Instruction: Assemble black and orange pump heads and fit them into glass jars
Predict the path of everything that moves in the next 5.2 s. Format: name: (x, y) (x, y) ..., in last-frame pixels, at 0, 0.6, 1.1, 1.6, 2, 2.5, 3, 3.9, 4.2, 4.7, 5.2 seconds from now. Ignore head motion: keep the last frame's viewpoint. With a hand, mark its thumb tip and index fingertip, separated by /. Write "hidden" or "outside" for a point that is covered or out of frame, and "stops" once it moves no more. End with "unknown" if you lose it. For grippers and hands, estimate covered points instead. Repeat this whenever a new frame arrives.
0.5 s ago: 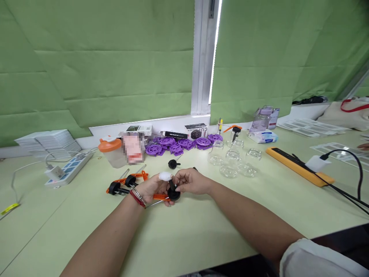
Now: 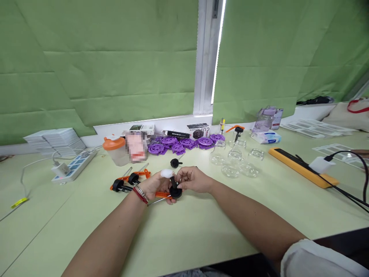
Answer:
black and orange pump head: (174, 192) (167, 184) (163, 158) (150, 168) (149, 171) (153, 168) stops
black pump cap with stem: (175, 162) (175, 162) (175, 162) (175, 162) (175, 162) (173, 163) (175, 154) (168, 166) stops
orange lever with metal spout: (144, 172) (144, 172) (144, 172) (144, 172) (144, 172) (152, 185) (159, 170) (173, 168) (185, 150) (181, 153) (178, 156)
left hand: (174, 173)/(184, 184) (176, 176)/(180, 173) (160, 164)/(154, 149) (140, 166)/(141, 166) (151, 167)/(146, 172) (147, 179)/(146, 176) (155, 167)/(153, 165) (172, 169)/(167, 160) (170, 168)/(168, 160) (172, 168)/(170, 162) (174, 171)/(168, 163)
right hand: (177, 189)/(179, 182) (178, 177)/(181, 180) (175, 169)/(176, 174) (165, 171)/(166, 173) (161, 175)/(166, 174) (171, 167)/(175, 162) (171, 158)/(173, 153) (170, 174)/(167, 162) (186, 156)/(184, 150) (184, 159)/(184, 155) (182, 161)/(185, 158)

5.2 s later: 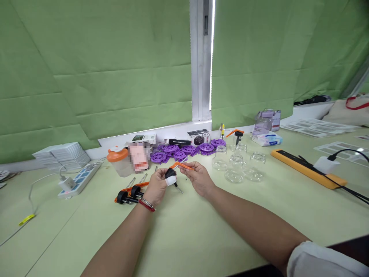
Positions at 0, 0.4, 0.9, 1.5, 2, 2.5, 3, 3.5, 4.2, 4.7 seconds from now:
black pump cap with stem: (171, 175) (171, 175) (170, 175) (161, 175) (166, 177) (177, 187) (181, 188) (179, 183) (182, 195) (173, 182)
orange lever with metal spout: (180, 165) (178, 165) (174, 168) (166, 167) (171, 170) (186, 183) (189, 185) hidden hidden (177, 174)
thin metal rod: (179, 189) (179, 189) (179, 189) (176, 187) (175, 192) (181, 174) (180, 178) hidden hidden hidden
left hand: (178, 179)/(171, 171) (177, 179)/(173, 169) (173, 172)/(172, 168) (158, 165)/(162, 171) (164, 167)/(169, 169) (179, 176)/(184, 178) (181, 176)/(186, 182) (176, 172)/(180, 177) (189, 193)/(187, 188) (178, 180)/(177, 182)
right hand: (184, 169)/(187, 166) (185, 169)/(189, 167) (183, 172)/(182, 169) (179, 188)/(182, 185) (184, 192)/(183, 194) (184, 167)/(184, 165) (180, 174)/(180, 175) (179, 188)/(175, 180) (183, 192)/(173, 193) (203, 154)/(215, 139)

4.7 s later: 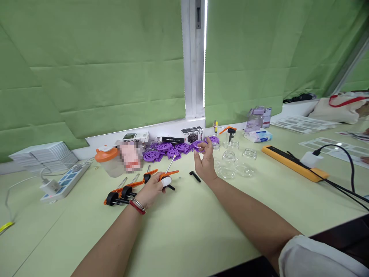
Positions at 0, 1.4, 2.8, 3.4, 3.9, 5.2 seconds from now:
black pump cap with stem: (165, 182) (164, 180) (159, 176) (158, 173) (164, 166) (168, 174)
orange lever with metal spout: (170, 173) (168, 171) (162, 168) (163, 169) (162, 161) hidden
black L-shaped plastic tube: (195, 176) (192, 172) (174, 180) (170, 182) (174, 187) (174, 189)
left hand: (171, 180)/(170, 181) (170, 176)/(166, 178) (170, 183)/(163, 173) (165, 179)/(157, 167) (177, 195)/(163, 158) (179, 194)/(172, 165)
right hand: (196, 152)/(208, 137) (191, 175)/(193, 172) (178, 183)/(174, 184) (172, 187)/(162, 179) (171, 183)/(164, 181) (170, 183)/(169, 181)

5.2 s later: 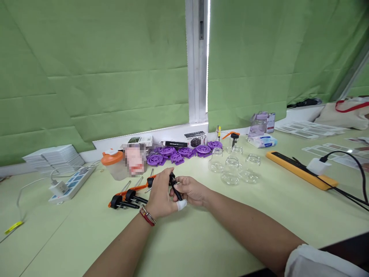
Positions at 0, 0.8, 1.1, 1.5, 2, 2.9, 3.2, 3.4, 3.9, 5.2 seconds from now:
black pump cap with stem: (172, 178) (176, 200) (174, 202) stops
black L-shaped plastic tube: (178, 193) hidden hidden hidden hidden hidden hidden hidden (170, 193) (169, 193)
small metal pin: (182, 185) (182, 185) (184, 187) (184, 185) (175, 186) (172, 191) stops
left hand: (183, 199)/(175, 169) (178, 199)/(183, 187) (176, 195)/(181, 191) (176, 194)/(180, 190) (174, 188)/(181, 188) (174, 189)/(179, 191) (174, 189)/(179, 192) (174, 189)/(179, 192) (174, 186)/(179, 193) (171, 184)/(178, 192)
right hand: (174, 187)/(173, 185) (186, 184)/(183, 184) (186, 185)/(183, 185) (188, 188)/(186, 189) (179, 184)/(178, 183) (173, 196)/(174, 193) (173, 197)/(173, 192) (173, 198)/(174, 192) stops

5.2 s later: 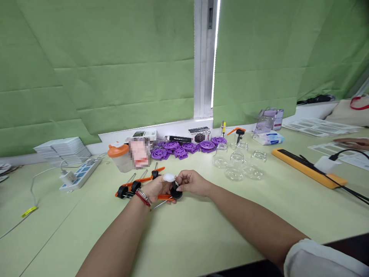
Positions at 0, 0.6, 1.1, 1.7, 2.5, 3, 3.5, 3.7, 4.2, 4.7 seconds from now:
black and orange pump head: (156, 173) (156, 173) (156, 173) (156, 173) (156, 173) (156, 173) (156, 173) (156, 173) (162, 176) (164, 176)
black pump cap with stem: (176, 192) (176, 192) (176, 191) (176, 191) (176, 193) (177, 187) (176, 163) (178, 169) (178, 173) (176, 173)
orange lever with metal spout: (165, 197) (165, 197) (165, 197) (164, 197) (165, 198) (166, 195) (173, 165) (179, 163) (177, 169) (176, 169)
black L-shaped plastic tube: (174, 185) (174, 186) (174, 184) (174, 184) (173, 185) (180, 182) (186, 180) (187, 171) stops
left hand: (175, 177)/(182, 185) (175, 177)/(182, 185) (175, 177)/(182, 184) (175, 176)/(182, 185) (175, 178)/(182, 185) (177, 175)/(183, 180) (183, 187)/(174, 158) (167, 175)/(161, 159) (168, 179)/(166, 176) (162, 171)/(160, 167)
right hand: (177, 192)/(181, 184) (177, 192)/(180, 184) (177, 191)/(179, 184) (176, 191)/(178, 184) (178, 189)/(177, 187) (177, 181)/(178, 180) (179, 176)/(182, 179) (190, 172)/(188, 174) (188, 176)/(188, 176) (181, 179)/(182, 168)

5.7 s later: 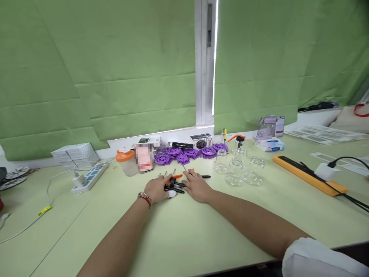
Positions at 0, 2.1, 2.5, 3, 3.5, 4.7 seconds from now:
black pump cap with stem: (189, 175) (182, 183) stops
orange lever with metal spout: (189, 172) (182, 177) stops
black L-shaped plastic tube: (205, 176) (194, 185) (194, 185) (194, 185) hidden hidden
black and orange pump head: hidden (175, 188) (164, 185) (164, 186) (173, 191) (176, 192)
black and orange pump head: (169, 187) (176, 194) stops
clear glass jar: (235, 173) (235, 173) (227, 166) (205, 173) (188, 188) (192, 188)
left hand: (175, 192)/(172, 174) (177, 175)/(173, 176) (163, 172)/(163, 179) (161, 172)/(164, 177) (172, 177)/(175, 178) (179, 182)/(178, 183)
right hand: (185, 188)/(182, 183) (211, 175)/(216, 157) (223, 173)/(241, 160) (211, 179)/(205, 166) (196, 192)/(187, 178) (201, 199)/(194, 172)

